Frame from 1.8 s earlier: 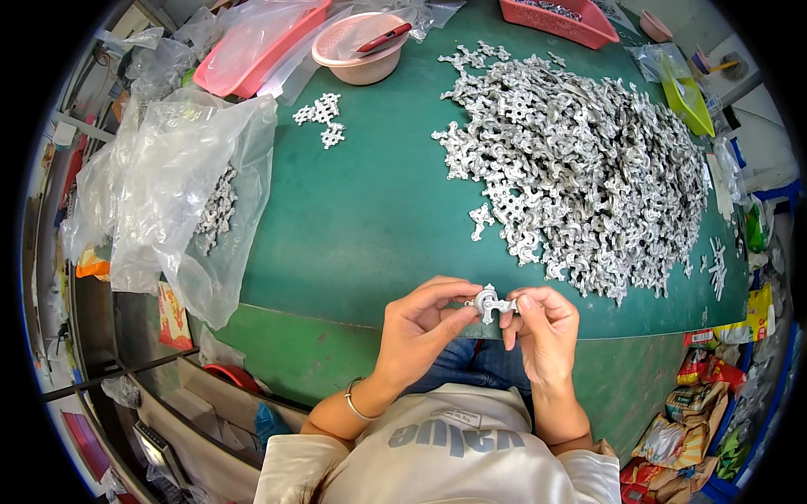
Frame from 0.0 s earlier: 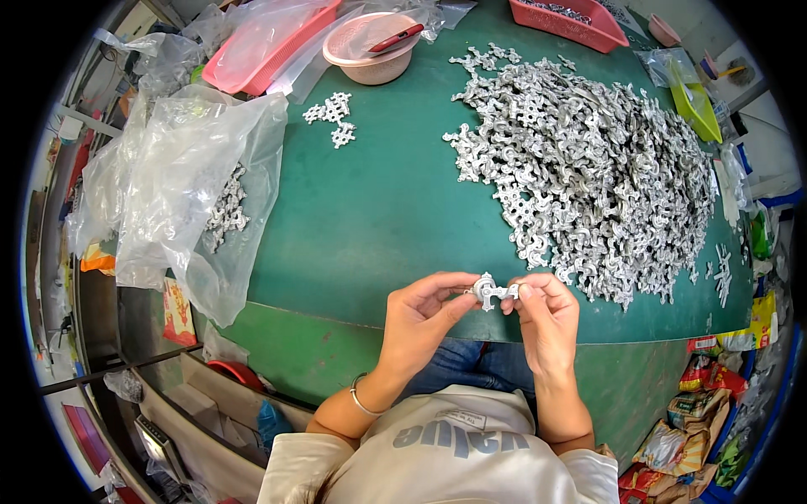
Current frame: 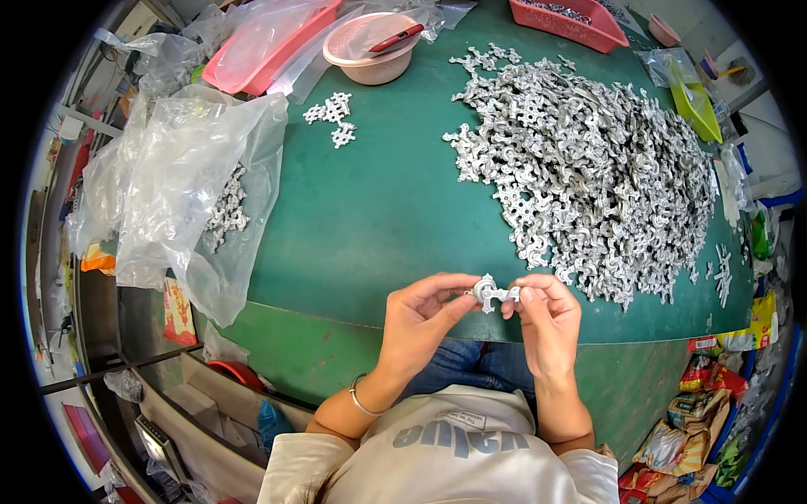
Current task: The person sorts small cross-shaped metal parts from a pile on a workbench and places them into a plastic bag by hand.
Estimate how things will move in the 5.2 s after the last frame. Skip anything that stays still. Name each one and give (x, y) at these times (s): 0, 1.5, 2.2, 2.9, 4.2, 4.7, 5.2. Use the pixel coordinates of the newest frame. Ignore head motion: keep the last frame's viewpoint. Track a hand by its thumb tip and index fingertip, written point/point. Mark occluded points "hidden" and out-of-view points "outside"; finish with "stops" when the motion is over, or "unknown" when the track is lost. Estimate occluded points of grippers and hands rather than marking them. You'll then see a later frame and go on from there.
cross-shaped metal part: (533, 255) (506, 297) (503, 312) (505, 315) hidden hidden hidden
cross-shaped metal part: hidden hidden hidden hidden (534, 251) (489, 291) (496, 304)
left hand: (472, 301)/(478, 277) (481, 299)/(489, 287) (481, 314)/(487, 298) (481, 325)/(488, 302) (468, 293)/(475, 275) (478, 305)/(482, 274) (478, 307)/(482, 291)
right hand: (523, 289)/(515, 280) (535, 295)/(527, 292) (525, 322)/(531, 316) (530, 323)/(536, 316) (544, 247)/(546, 241) (500, 294)/(494, 288) (507, 319)/(508, 283)

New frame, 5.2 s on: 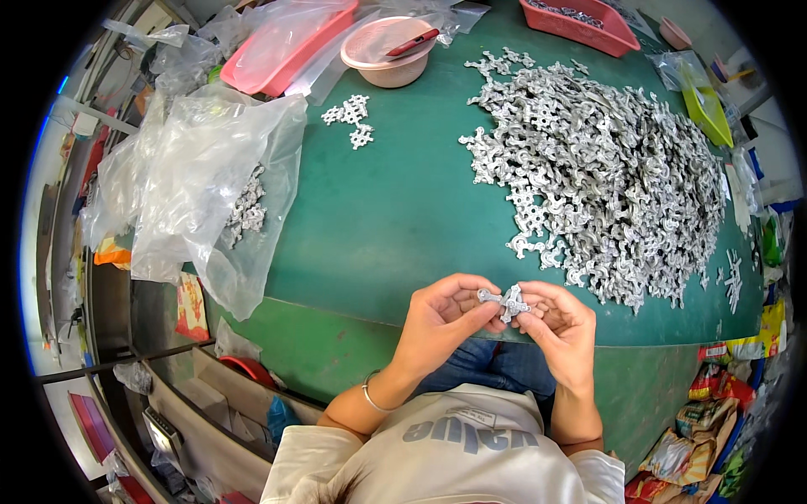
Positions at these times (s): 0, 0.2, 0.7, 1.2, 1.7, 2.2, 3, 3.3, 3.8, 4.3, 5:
cross-shaped metal part: (508, 302) (509, 307) (514, 314) (514, 317) (521, 323) (523, 332) (569, 356) (589, 369) (596, 374) (582, 353) (580, 342)
left hand: (490, 304)/(495, 289) (492, 314)/(496, 295) (490, 321)/(496, 303) (483, 313)/(495, 317) (487, 329)/(501, 339) (495, 349)/(506, 357) (545, 371)/(569, 320) (567, 381)/(598, 330) (571, 385)/(604, 337) (563, 363)/(586, 320) (560, 350)/(583, 324)
right hand: (519, 317)/(520, 282) (519, 322)/(524, 289) (527, 321)/(528, 308) (536, 313)/(526, 320) (541, 309)/(530, 314) (540, 313)/(529, 322) (584, 344)/(573, 346) (610, 357)/(593, 358) (623, 367)/(598, 361) (586, 349)/(589, 345) (570, 364)/(580, 357)

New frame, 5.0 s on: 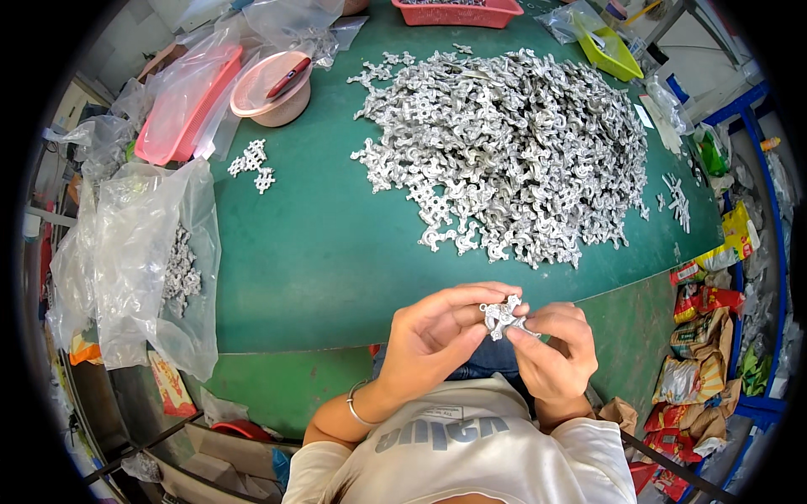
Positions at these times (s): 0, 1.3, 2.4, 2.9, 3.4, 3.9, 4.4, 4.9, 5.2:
cross-shaped metal part: (432, 237) (432, 237) (432, 237) (437, 246) (446, 296) (451, 303) (446, 309) (450, 314) (451, 314)
left hand: (484, 330)/(499, 298) (481, 319)/(491, 315) (201, 278)/(208, 264) (385, 280)/(379, 256) (429, 293)/(429, 282) (431, 298)/(432, 294) (431, 311)/(435, 291) (432, 324)/(436, 294) (426, 320)/(429, 291)
right hand: (505, 339)/(507, 331) (500, 362)/(522, 334) (483, 294)/(485, 274) (451, 261)/(454, 249) (466, 304)/(457, 301) (484, 302)/(463, 314) (468, 328)/(466, 314) (465, 336)/(475, 313) (465, 337)/(472, 313)

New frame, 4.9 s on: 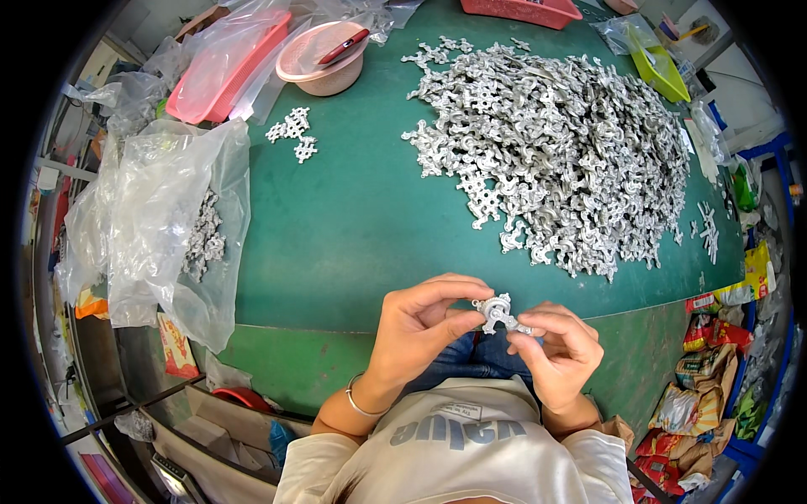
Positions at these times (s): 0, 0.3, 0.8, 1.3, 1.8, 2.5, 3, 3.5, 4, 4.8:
small bunch of metal parts: hidden hidden hidden hidden (449, 171) (434, 229) (299, 146) stops
large handful of metal parts: hidden hidden hidden hidden hidden (570, 250) (566, 252) (527, 235) (426, 216) (441, 227)
cross-shaped metal part: hidden hidden hidden hidden hidden hidden hidden hidden (534, 255) (535, 281)
left hand: (477, 321)/(486, 292) (472, 317)/(479, 287) (303, 235)/(285, 215) (451, 210)/(456, 178) (470, 195)/(470, 173) (432, 221)/(432, 206) (301, 153)/(293, 129) (496, 248)/(518, 221) (411, 223)/(419, 192) (510, 310)/(517, 268)
right hand: (506, 338)/(521, 316) (507, 339)/(519, 315) (485, 233)/(499, 196) (470, 243)/(474, 222) (513, 220)/(508, 223) (476, 246)/(479, 232) (548, 264)/(599, 240) (487, 269)/(519, 232) (423, 257)/(438, 210) (562, 277)/(549, 273)

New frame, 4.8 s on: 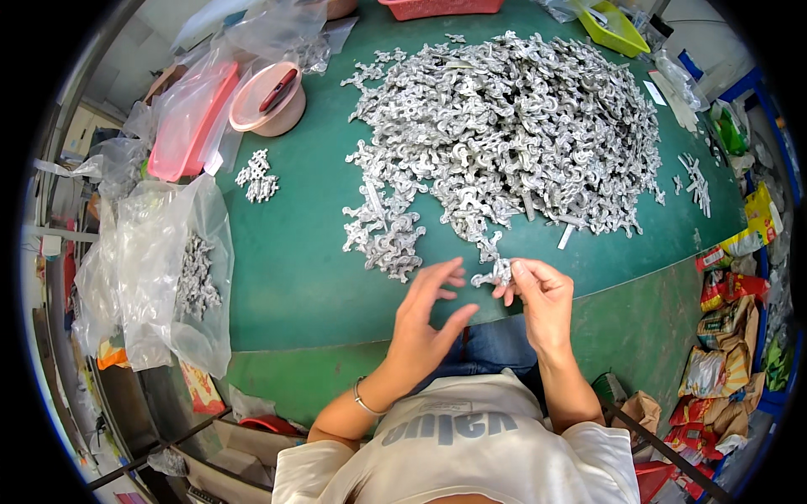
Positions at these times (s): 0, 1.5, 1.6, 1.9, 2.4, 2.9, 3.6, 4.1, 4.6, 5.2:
cross-shaped metal part: (496, 273) (495, 316) (495, 316) (496, 316) (492, 332) stops
left hand: (465, 307)/(461, 265) (484, 342)/(480, 317) (484, 342)/(480, 317) (487, 343)/(480, 317) (484, 350)/(483, 313) (480, 338)/(464, 310) (467, 334)/(473, 314) (466, 335)/(478, 313) (468, 329)/(477, 313) (461, 325)/(470, 314)
right hand: (517, 265)/(505, 264) (512, 313)/(498, 284) (512, 313)/(497, 285) (513, 314)/(496, 287) (514, 318)/(489, 289) (498, 337)/(507, 311) (510, 344)/(513, 315) (499, 355)/(514, 324) (505, 347)/(520, 316) (502, 342)/(518, 319)

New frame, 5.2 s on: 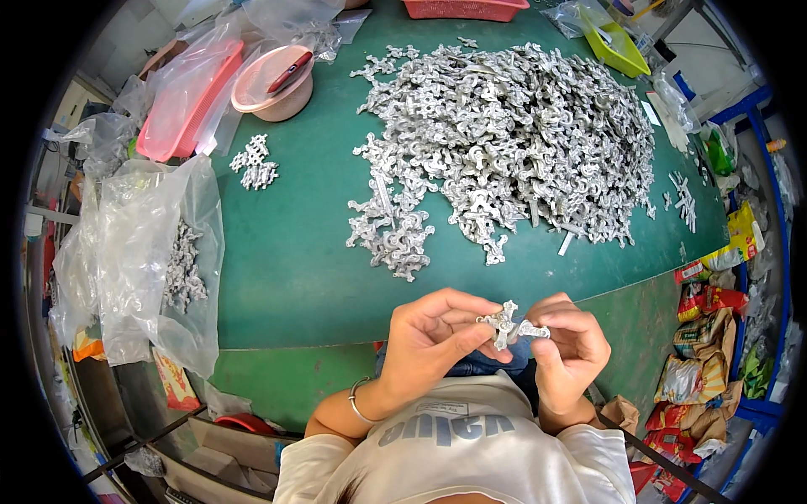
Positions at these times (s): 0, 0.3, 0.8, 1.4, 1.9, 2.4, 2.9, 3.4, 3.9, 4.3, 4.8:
cross-shaped metal part: (508, 326) (500, 329) (525, 342) (592, 345) (625, 325) (622, 311) (619, 310) (556, 304) hidden hidden hidden
cross-shaped metal part: hidden hidden hidden hidden hidden hidden hidden hidden hidden (413, 241) (448, 284)
left hand: (484, 325)/(492, 314) (483, 337)/(486, 312) (498, 331)/(508, 328) (569, 327)/(576, 330) (609, 307)/(610, 314) (607, 315)/(611, 296) (607, 321)/(613, 295) (532, 313)/(530, 290) (243, 281)/(208, 275) (388, 299)/(380, 270) (428, 304)/(423, 264)
right hand: (523, 342)/(540, 319) (513, 344)/(531, 325) (537, 360)/(553, 339) (619, 357)/(619, 334) (648, 335)/(646, 316) (628, 318)/(640, 321) (616, 320)/(632, 323) (579, 317)/(591, 307) (465, 273)/(459, 249) (442, 232)/(441, 228) (475, 286)/(468, 297)

